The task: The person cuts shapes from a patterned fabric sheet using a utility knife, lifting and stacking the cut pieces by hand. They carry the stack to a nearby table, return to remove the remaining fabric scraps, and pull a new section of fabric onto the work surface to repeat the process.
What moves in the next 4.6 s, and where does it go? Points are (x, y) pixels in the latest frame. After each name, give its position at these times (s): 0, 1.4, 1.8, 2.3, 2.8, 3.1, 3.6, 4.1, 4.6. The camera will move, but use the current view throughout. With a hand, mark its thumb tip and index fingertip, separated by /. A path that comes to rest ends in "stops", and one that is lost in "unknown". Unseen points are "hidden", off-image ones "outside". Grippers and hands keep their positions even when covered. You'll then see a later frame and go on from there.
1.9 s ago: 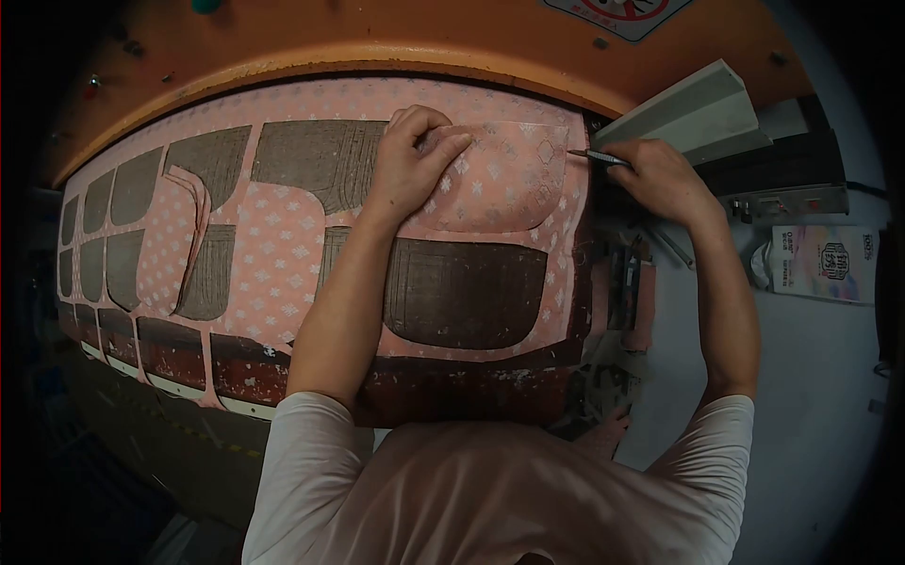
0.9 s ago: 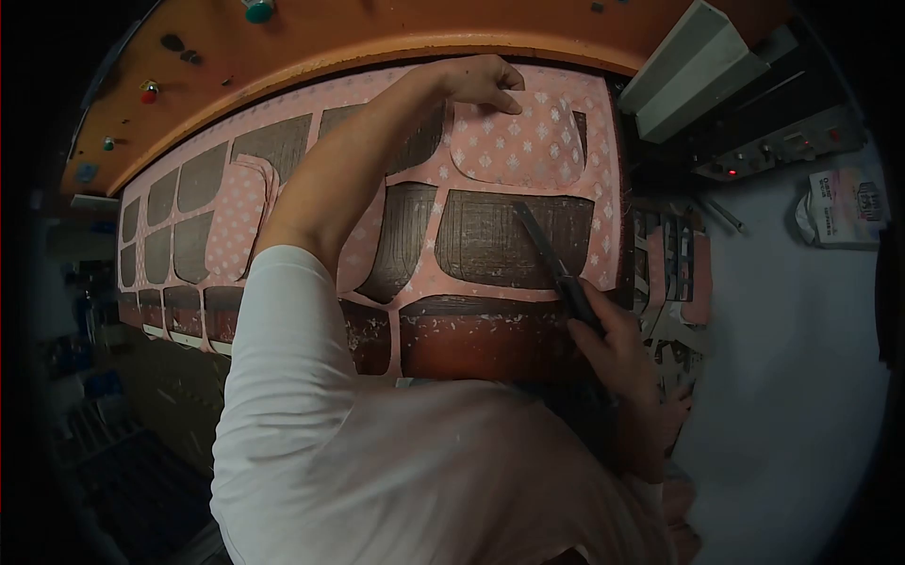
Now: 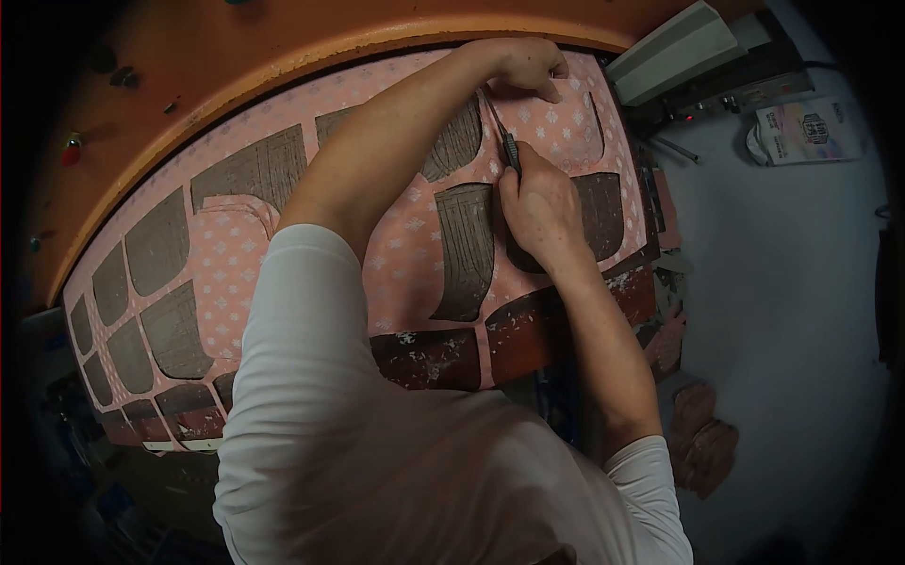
black-handled utility knife: (506, 141) (517, 176) (517, 189) (589, 311) (671, 244) (653, 206) (651, 189) (659, 178) (652, 203)
single pink patterned fabric piece: (549, 127) (556, 134) (583, 126) (544, 131) (624, 140) (649, 159) (627, 157) (639, 168) (625, 158)
left hand: (556, 101)/(549, 85) (584, 111)/(590, 91) (635, 117)/(638, 103) (564, 114)/(556, 72) (643, 129)/(649, 95) (653, 157)/(661, 126) (631, 164)/(616, 129) (641, 176)/(627, 147) (621, 173)/(615, 124)
right hand: (515, 168)/(521, 154) (522, 198)/(529, 181) (521, 213)/(528, 204) (597, 345)/(585, 324) (673, 249)/(657, 239) (651, 198)/(636, 201) (647, 176)/(628, 178) (654, 168)/(637, 174) (646, 192)/(624, 200)

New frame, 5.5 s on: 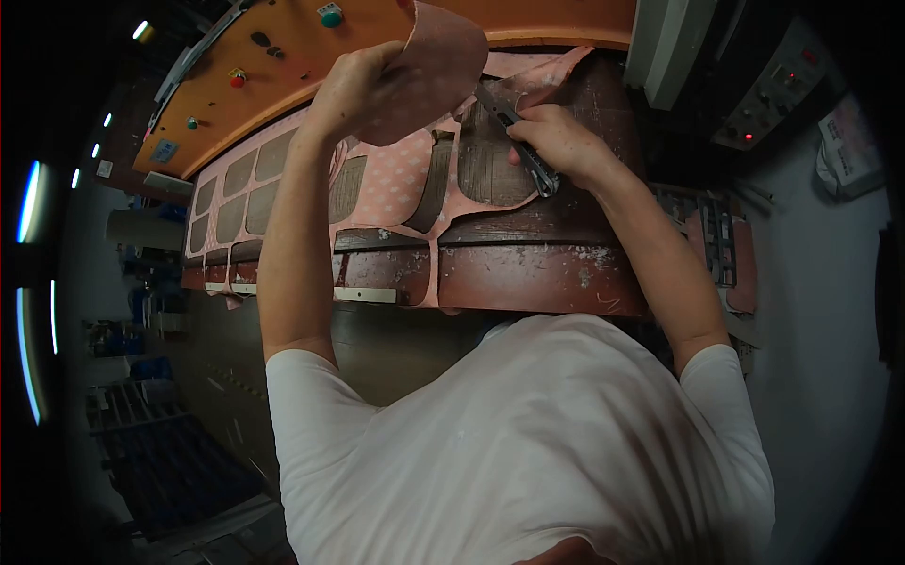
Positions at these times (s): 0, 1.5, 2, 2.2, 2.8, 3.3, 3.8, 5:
black-handled utility knife: (515, 134) (538, 108) (519, 123) (517, 125) (524, 132) stops
thin stack of pink fabric pieces: (390, 184) (392, 177) (386, 175) (339, 170) hidden hidden hidden hidden
thick stack of pink fabric pieces: (303, 179) (303, 179) (303, 179) (303, 179) (299, 177) (302, 181) (307, 178) (188, 190)
left hand: (408, 75)/(405, 64) (384, 184)/(354, 178) (377, 176)/(363, 170) (335, 166)/(321, 160) (310, 215)/(285, 186) (302, 221)/(281, 196) (302, 221)/(283, 198) (229, 219)/(249, 190)
right hand: (510, 128)/(509, 144) (544, 132)/(544, 121) (527, 150)/(533, 119) (529, 149)/(540, 118) (325, 167)/(340, 149) (310, 156)/(327, 135) (309, 140)/(338, 135) (174, 193)/(175, 175)

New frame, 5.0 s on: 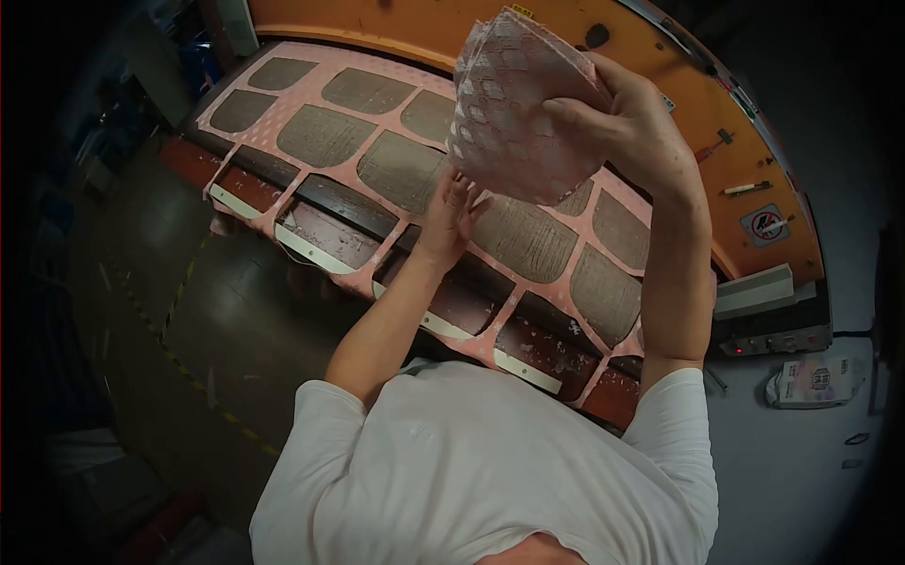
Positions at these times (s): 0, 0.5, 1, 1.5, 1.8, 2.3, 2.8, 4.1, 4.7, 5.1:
thick stack of pink fabric pieces: (523, 110) (543, 204) (532, 218) (545, 227) (546, 215) (538, 225) (502, 211) (507, 560) outside outside
left hand: (456, 180)/(472, 158) (498, 189)/(486, 161) (510, 212)/(492, 186) (506, 221)/(484, 194) (502, 216)/(482, 192) (492, 215)/(473, 194) (497, 222)/(478, 197) (493, 452)/(498, 437) (516, 444)/(520, 439) (527, 482)/(525, 471)
right hand: (551, 105)/(549, 75) (581, 230)/(585, 214) (566, 241)/(583, 229) (574, 247)/(594, 236) (569, 235)/(579, 227) (550, 244)/(555, 235) (560, 255)/(574, 249) outside outside outside

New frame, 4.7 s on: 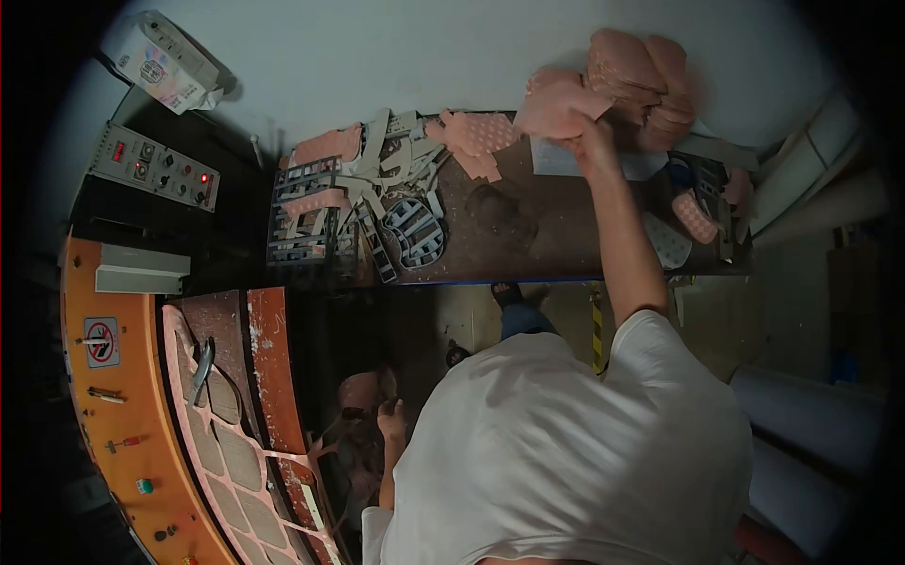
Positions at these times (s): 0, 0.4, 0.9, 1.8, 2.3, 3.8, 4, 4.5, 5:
black-handled utility knife: (202, 370) (202, 370) (202, 370) (202, 370) (202, 370) (200, 377) (200, 380) (193, 318) (193, 209)
left hand: (395, 412)/(394, 400) (429, 374)/(422, 375) (432, 333)/(426, 335) (461, 357)/(456, 359) (467, 394)/(463, 397) (421, 469)/(421, 469) (359, 466)/(357, 467) (202, 397)/(200, 398) (179, 325)/(181, 336)
right hand: (573, 114)/(571, 107) (567, 115)/(574, 118) (574, 110)/(572, 115) (556, 259)/(559, 261) (522, 217)/(521, 221) (212, 381)/(196, 357) (209, 377)/(192, 363) (188, 329)/(185, 323) (193, 207)/(194, 215)

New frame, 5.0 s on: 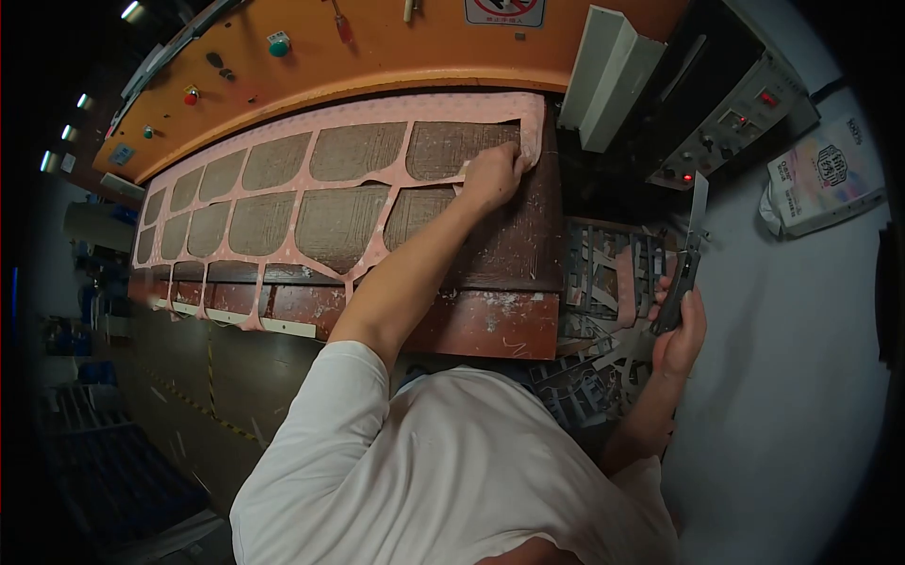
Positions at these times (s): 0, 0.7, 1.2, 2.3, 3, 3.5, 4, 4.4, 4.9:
black-handled utility knife: (684, 263) (515, 109) (632, 138) (333, 432) (166, 359) (161, 295) (125, 271) (134, 242) (135, 231)
pink patterned fabric sheet with cutouts: (304, 182) (295, 193) (299, 192) (236, 216) (236, 216) (236, 216) (236, 216) (236, 216) (248, 198)
left hand: (530, 162)/(512, 157) (504, 178)/(490, 193) (438, 229)/(431, 241) (403, 537)/(406, 537) (335, 496)/(341, 500) (275, 456)/(280, 458) (182, 399)/(186, 401) (122, 286)/(123, 286) (143, 217)/(141, 214)
right hand: (691, 293)/(679, 272) (540, 100)/(540, 94) (662, 131)/(661, 129) (337, 445)/(341, 436) (173, 378)/(177, 372) (161, 315)/(165, 313) (127, 280)/(132, 276) (136, 254)/(140, 251) (135, 242)/(139, 239)

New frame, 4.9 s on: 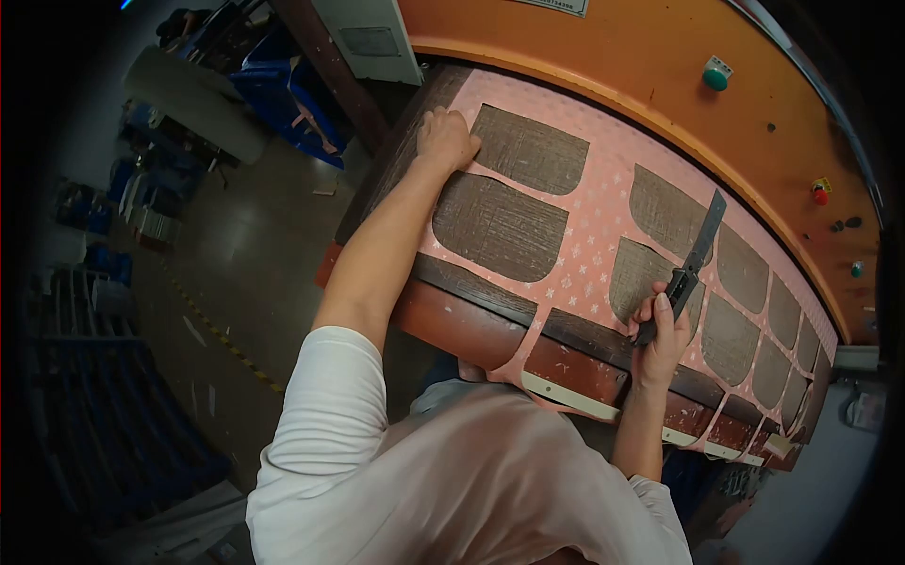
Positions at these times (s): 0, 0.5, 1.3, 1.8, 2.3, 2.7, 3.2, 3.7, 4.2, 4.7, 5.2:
black-handled utility knife: (684, 277) (622, 255) (505, 103) (489, 109) (471, 117) (532, 138) (538, 132) (500, 125) (645, 125) (726, 384) (790, 370)
pink patterned fabric sheet with cutouts: (700, 277) (711, 279) (698, 280) (680, 271) (702, 277) stops
left hand: (469, 138)/(454, 125) (464, 126)/(463, 122) (465, 91)/(455, 98) (448, 76)/(434, 89) (466, 229)/(462, 242) (465, 215)/(459, 232) (462, 149)/(469, 153) (465, 140)/(483, 140) (494, 205)/(493, 186) (557, 232)/(551, 194) (585, 222)/(558, 200)
right hand: (664, 298)/(656, 285) (594, 275)/(588, 262) (514, 125)/(521, 123) (457, 129)/(464, 122) (478, 142)/(482, 153) (542, 136)/(533, 152) (546, 137)/(537, 147) (525, 142)/(524, 117) (627, 129)/(639, 119) (709, 374)/(713, 364) (783, 369)/(775, 377)

